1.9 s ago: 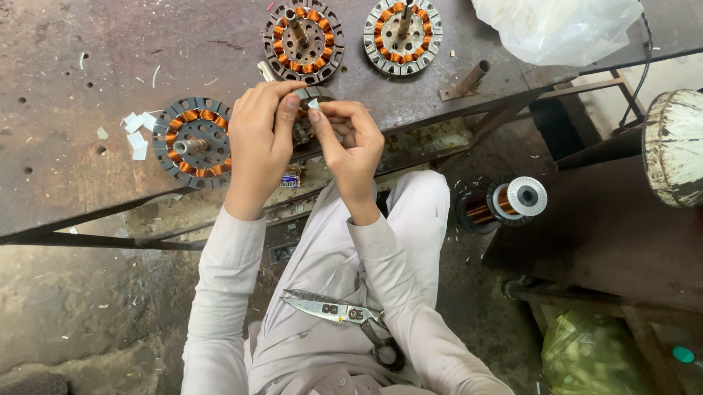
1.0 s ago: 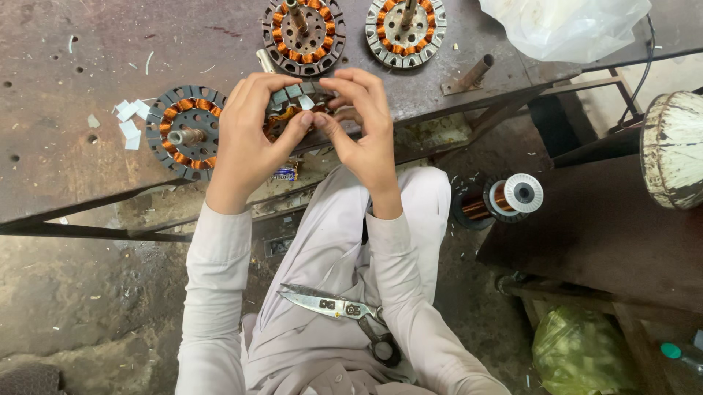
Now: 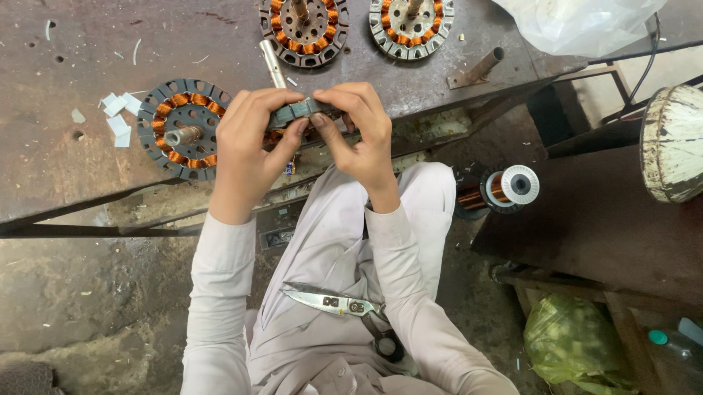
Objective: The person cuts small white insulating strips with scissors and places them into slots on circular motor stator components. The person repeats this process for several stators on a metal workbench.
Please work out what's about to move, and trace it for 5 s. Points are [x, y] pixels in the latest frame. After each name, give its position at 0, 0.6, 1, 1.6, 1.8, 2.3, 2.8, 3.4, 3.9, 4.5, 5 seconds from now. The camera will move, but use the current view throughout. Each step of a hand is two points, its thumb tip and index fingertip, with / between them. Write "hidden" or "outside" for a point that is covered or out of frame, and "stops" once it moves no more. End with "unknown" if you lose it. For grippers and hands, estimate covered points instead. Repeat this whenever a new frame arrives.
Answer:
dark metal stator with copper coils and white slot liners: [299, 118] [305, 151] [309, 155] [336, 108] [337, 102] [316, 97] [303, 96] [279, 104] stops
large metal scissors: [351, 306] [351, 306] [351, 306] [351, 306] [351, 306] [351, 306] [351, 306] [351, 306] [362, 301] [348, 292] [258, 289]
small white insulating strip: [118, 125] [118, 125] [118, 125] hidden hidden hidden hidden hidden hidden [77, 143] [148, 300]
left hand: [304, 122]/[294, 97] [313, 167]/[309, 136] [317, 173]/[316, 140] [323, 119]/[312, 97] [325, 119]/[314, 93] [277, 110]/[266, 94] [254, 121]/[240, 105] [288, 170]/[231, 133] [114, 167]/[106, 161] [92, 138]/[80, 128] [167, 289]/[155, 276]
right hand: [314, 113]/[318, 94] [327, 147]/[332, 124] [329, 156]/[341, 127] [339, 105]/[342, 90] [345, 99]/[353, 76] [333, 111]/[331, 75] [301, 136]/[296, 113] [368, 249]/[352, 223] [405, 339]/[389, 307] [366, 325]/[364, 317] [248, 332]/[255, 292]

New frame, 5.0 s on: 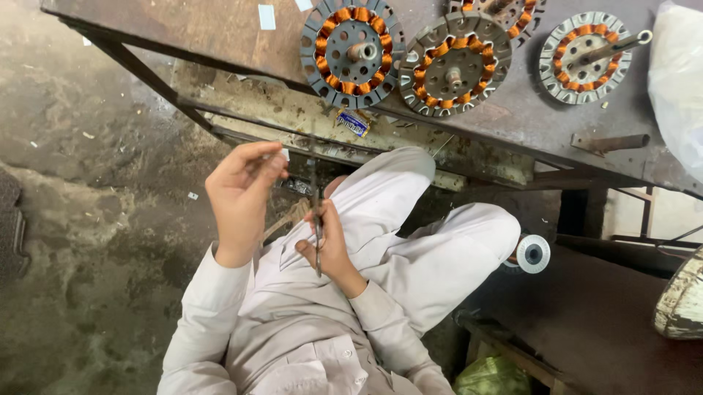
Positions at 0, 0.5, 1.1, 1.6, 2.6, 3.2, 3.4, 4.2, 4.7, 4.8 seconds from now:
large metal scissors: [316, 211] [321, 208] [321, 212] [323, 207] [291, 222] [304, 221] [304, 224] [309, 226] [310, 222] [314, 220]
small white insulating strip: [283, 155] [323, 180] [322, 186] [310, 190] [251, 175] [312, 202] [311, 201] [324, 219] [339, 221] [343, 220]
left hand: [278, 157]/[276, 138] [312, 183]/[311, 169] [311, 189]/[313, 174] [306, 193]/[304, 176] [231, 157]/[230, 151] [299, 187]/[294, 171] [300, 190]/[295, 174] [310, 201]/[304, 184] [317, 202]/[315, 189] [322, 202]/[321, 189]
right hand: [296, 242]/[311, 211] [294, 235]/[312, 215] [302, 233]/[314, 223] [306, 233]/[320, 236] [292, 274]/[295, 253] [284, 261]/[304, 250] [289, 251]/[304, 249] [294, 249]/[309, 250] [287, 255]/[303, 244] [288, 253]/[303, 243]

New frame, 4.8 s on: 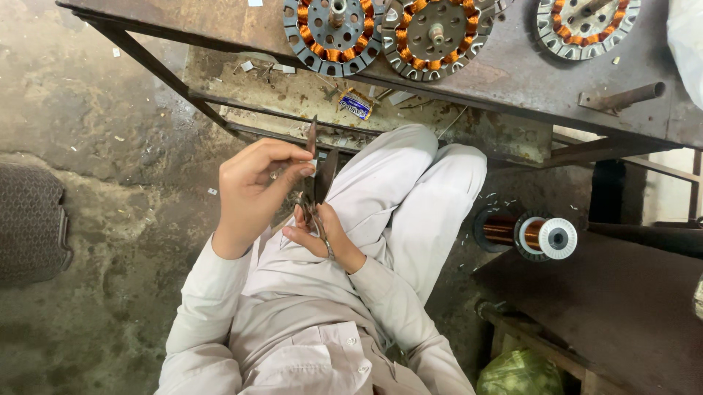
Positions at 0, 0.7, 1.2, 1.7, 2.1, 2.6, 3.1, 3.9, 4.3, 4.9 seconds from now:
large metal scissors: [313, 202] [323, 197] [310, 194] [307, 194] [304, 201] [303, 203] [306, 200] [303, 200] [296, 201] [352, 265]
small white insulating strip: [312, 166] [323, 167] [279, 153] [269, 137] [246, 132] [275, 145] [280, 150] [280, 158] [261, 146] [327, 169]
left hand: [306, 167]/[304, 152] [314, 172]/[310, 160] [273, 156]/[271, 143] [266, 141]/[257, 128] [256, 137]/[251, 122] [270, 148]/[262, 128] [274, 153]/[270, 139] [274, 163]/[271, 148] [251, 148]/[248, 133] [355, 185]/[355, 175]
right hand: [285, 231]/[300, 221] [298, 220]/[315, 226] [294, 225]/[309, 226] [291, 226]/[304, 226] [289, 230]/[302, 229] [286, 235]/[302, 232] [295, 227]/[308, 231] [292, 229]/[307, 233] [288, 229]/[306, 232] [382, 284]/[384, 256]

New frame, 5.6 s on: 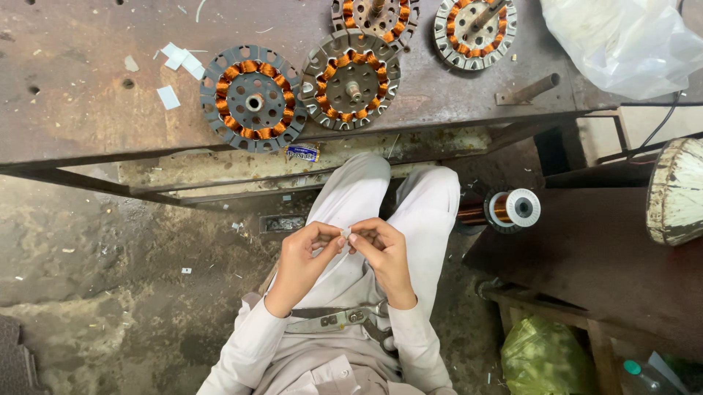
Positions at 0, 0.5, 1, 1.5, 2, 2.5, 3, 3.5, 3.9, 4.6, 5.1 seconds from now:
dark metal stator with copper coils and white slot liners: [351, 81] [351, 81] [351, 81] [351, 81] [354, 100] [355, 107] [357, 104] [357, 111] [358, 114] [358, 101] [353, 99]
small white insulating strip: [345, 234] [338, 229] [331, 187] [391, 74] [377, 71] [375, 85] [373, 86] [374, 95] hidden hidden hidden
left hand: [342, 241]/[340, 234] [331, 234]/[328, 234] [319, 183]/[311, 178] [342, 44]/outside [358, 87]/[357, 56] [359, 97]/[351, 64] [360, 93]/[355, 59] [361, 105]/[361, 72] [368, 109]/[370, 77] [362, 97]/[363, 65] [359, 98]/[359, 67]
right hand: [353, 239]/[351, 232] [345, 229]/[343, 226] [337, 197]/[336, 174] [392, 85]/[402, 74] [378, 85]/[387, 76] [379, 98]/[389, 89] [376, 97]/[383, 91] [378, 102]/[383, 91] [383, 105]/[400, 100] [377, 91]/[385, 87] [371, 89]/[385, 80]

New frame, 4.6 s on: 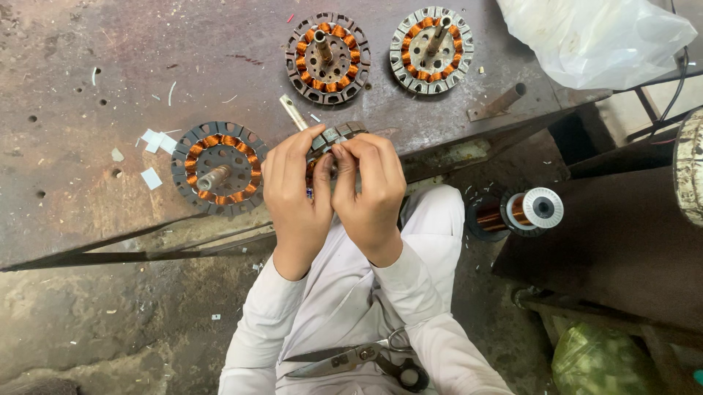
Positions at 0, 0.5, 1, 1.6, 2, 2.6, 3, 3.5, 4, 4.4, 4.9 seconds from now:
dark metal stator with copper coils and white slot liners: [332, 148] [327, 148] [323, 162] [324, 170] [331, 184] [337, 197] [322, 130] [313, 112] stops
large metal scissors: [361, 354] [361, 354] [361, 354] [361, 354] [361, 354] [361, 354] [361, 354] [361, 354] [361, 354] [385, 343] [393, 332]
small white insulating strip: hidden hidden [330, 160] [335, 159] [337, 166] [341, 177] hidden hidden hidden hidden hidden
small white insulating strip: [152, 178] [152, 178] [152, 178] [152, 178] [152, 178] [152, 178] [152, 178] [152, 178] [152, 178] [179, 177] [171, 223]
left hand: [327, 157]/[318, 130] [324, 159]/[315, 133] [328, 167]/[306, 146] [332, 167]/[312, 150] [341, 184]/[322, 168] [336, 181]/[328, 173] [306, 117]/[282, 100] [312, 133]/[273, 97] [181, 211]/[159, 194] [217, 214]/[190, 185] [166, 239]/[164, 221]
right hand: [339, 148]/[345, 144] [334, 148]/[343, 140] [337, 163]/[341, 135] [336, 159]/[345, 142] [343, 171]/[359, 159] [344, 182]/[361, 172] [325, 131]/[346, 90] [385, 189]/[390, 164] [422, 354]/[409, 332] [428, 347]/[412, 322] [442, 337]/[428, 321]

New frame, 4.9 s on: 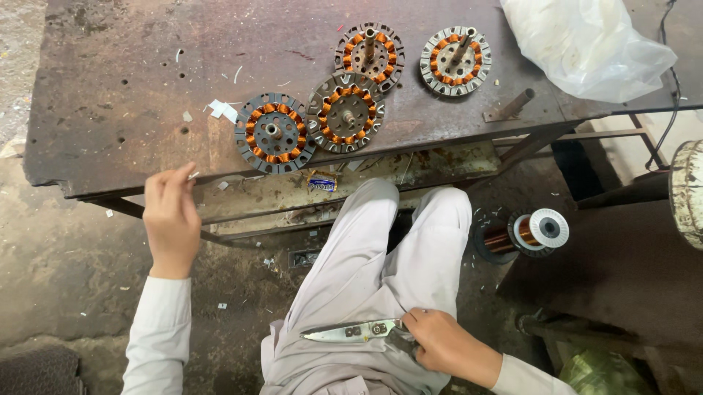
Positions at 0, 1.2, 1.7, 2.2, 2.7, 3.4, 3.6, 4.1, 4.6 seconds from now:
large metal scissors: [376, 328] [245, 280] [252, 282] [246, 279] [256, 280] [252, 286] [247, 291] [251, 295] [257, 283]
small white insulating strip: [193, 176] [204, 264] [204, 271] [218, 281] [211, 287] [192, 275] [168, 276] [190, 270] [220, 266]
left hand: [186, 186]/[190, 167] [203, 271]/[195, 258] [211, 276]/[201, 266] [224, 284]/[217, 275] [213, 290]/[207, 281] [194, 280]/[187, 272] [172, 281]/[153, 266] [193, 275]/[177, 266] [220, 272]/[210, 261]
right hand: [424, 350]/[412, 331] [242, 314]/[256, 294] [253, 309]/[270, 299] [253, 309]/[267, 296] [257, 305]/[274, 299] [258, 312]/[273, 305] [258, 321]/[268, 312] [264, 327]/[254, 310] [267, 315]/[255, 299]

